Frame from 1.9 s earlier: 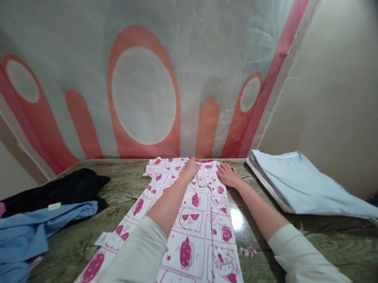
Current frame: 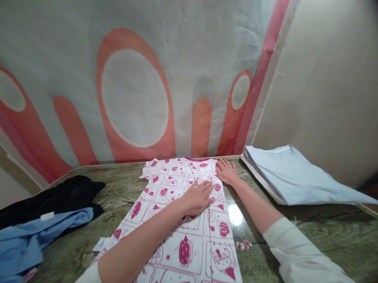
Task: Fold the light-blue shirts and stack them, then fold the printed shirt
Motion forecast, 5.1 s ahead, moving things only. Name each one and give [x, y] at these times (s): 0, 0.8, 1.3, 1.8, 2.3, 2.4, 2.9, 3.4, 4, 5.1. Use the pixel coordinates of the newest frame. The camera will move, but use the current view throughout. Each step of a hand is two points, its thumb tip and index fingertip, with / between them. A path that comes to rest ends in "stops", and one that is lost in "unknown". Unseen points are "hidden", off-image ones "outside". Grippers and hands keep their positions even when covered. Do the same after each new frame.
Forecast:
white T-shirt with pink cartoon print: [182, 214] [185, 210] [188, 208] [187, 207] [186, 207] [185, 207] [183, 209] [190, 207] [199, 209] [197, 211]
left hand: [214, 199]/[216, 186] [215, 189]/[214, 177] [212, 183]/[210, 172] unknown
right hand: [218, 168]/[218, 162] [218, 169]/[217, 164] [218, 189]/[216, 179] [225, 217]/[219, 197] [235, 230]/[226, 206] [237, 233]/[226, 208] [217, 191]/[213, 181] [217, 193]/[214, 180] [223, 193]/[219, 180] outside

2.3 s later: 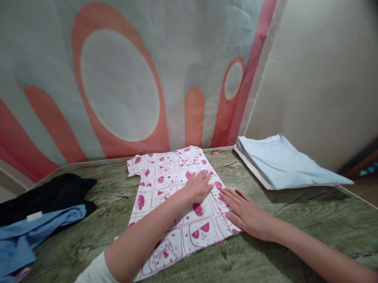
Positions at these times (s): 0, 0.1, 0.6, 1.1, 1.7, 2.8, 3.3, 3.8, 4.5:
white T-shirt with pink cartoon print: [180, 198] [180, 198] [177, 200] [185, 198] [193, 199] [191, 201] [190, 200] [191, 199] [199, 197]
left hand: [213, 184]/[212, 175] [217, 201]/[219, 187] [220, 219]/[222, 202] [200, 208]/[199, 189] [161, 191]/[159, 180] [139, 177]/[133, 169] [139, 168]/[138, 168] [157, 146]/[153, 149] [169, 159]/[170, 156]
right hand: [227, 215]/[218, 194] [229, 217]/[219, 196] [210, 181]/[206, 171] [211, 183]/[207, 171] [216, 183]/[212, 171] outside outside [153, 281]/[163, 276] [229, 253]/[208, 263]

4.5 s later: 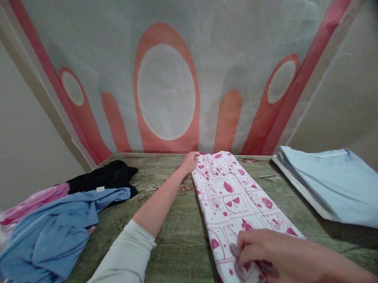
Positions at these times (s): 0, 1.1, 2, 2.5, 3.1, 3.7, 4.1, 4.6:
white T-shirt with pink cartoon print: [232, 204] [228, 205] [226, 214] [226, 215] [229, 216] [228, 217] [227, 217] [226, 213]
left hand: [199, 159]/[200, 156] [198, 168]/[198, 161] [205, 185]/[205, 173] unknown
right hand: [272, 278]/[244, 279] [237, 185]/[237, 174] [237, 172]/[244, 178] [228, 161]/[232, 163] [230, 161]/[231, 159] [226, 163]/[224, 163] [225, 162]/[225, 156] [221, 169]/[222, 163]

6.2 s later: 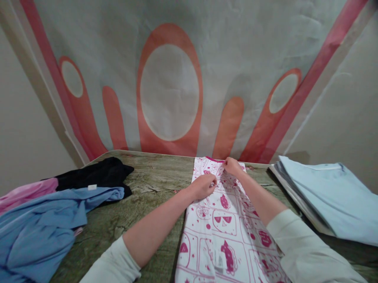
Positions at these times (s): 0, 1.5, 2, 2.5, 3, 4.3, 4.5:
left hand: [214, 187]/[216, 185] [216, 190]/[215, 177] [216, 189]/[215, 177] [211, 181]/[212, 175] [205, 179]/[206, 171] [202, 178]/[202, 170] [202, 178]/[201, 169]
right hand: [225, 164]/[225, 164] [218, 177]/[217, 169] [234, 171]/[236, 166] [234, 167]/[234, 163] [221, 191]/[212, 184] [210, 209]/[203, 196] [209, 214]/[201, 201]

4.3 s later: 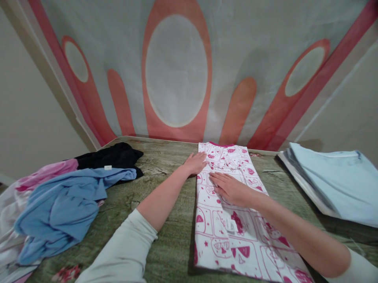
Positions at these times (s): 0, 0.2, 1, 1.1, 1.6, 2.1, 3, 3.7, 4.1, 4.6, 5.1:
white T-shirt with pink cartoon print: [230, 199] [229, 199] [224, 192] [223, 190] [224, 190] [231, 189] stops
left hand: [208, 162]/[208, 155] [208, 162]/[207, 154] [200, 161]/[198, 153] [200, 161]/[199, 155] [213, 167]/[209, 158] [212, 167]/[215, 161] [197, 195]/[201, 180] [185, 214]/[198, 196] [182, 208]/[198, 194] [186, 212]/[200, 204] [199, 220]/[208, 207]
right hand: [216, 189]/[209, 178] [215, 193]/[207, 182] [221, 237]/[201, 217] [219, 202]/[207, 190] [233, 170]/[232, 160] [239, 166]/[240, 162] unknown

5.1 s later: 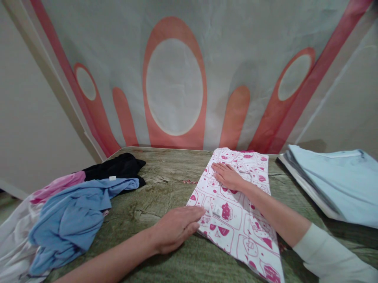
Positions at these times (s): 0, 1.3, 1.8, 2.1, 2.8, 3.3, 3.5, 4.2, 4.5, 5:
white T-shirt with pink cartoon print: [233, 197] [224, 207] stops
left hand: [199, 228]/[208, 214] [210, 236]/[207, 204] [211, 166]/[210, 158] [210, 163]/[208, 155] [206, 161]/[204, 154] [197, 157]/[197, 153] [205, 159]/[205, 155] unknown
right hand: [215, 175]/[212, 167] [229, 167]/[230, 158] [232, 167]/[235, 159] [233, 166]/[236, 159] [248, 155]/[247, 153] [246, 157]/[247, 155] [247, 155]/[246, 156] [246, 157]/[247, 155] [246, 157]/[247, 155] [223, 162]/[220, 158]

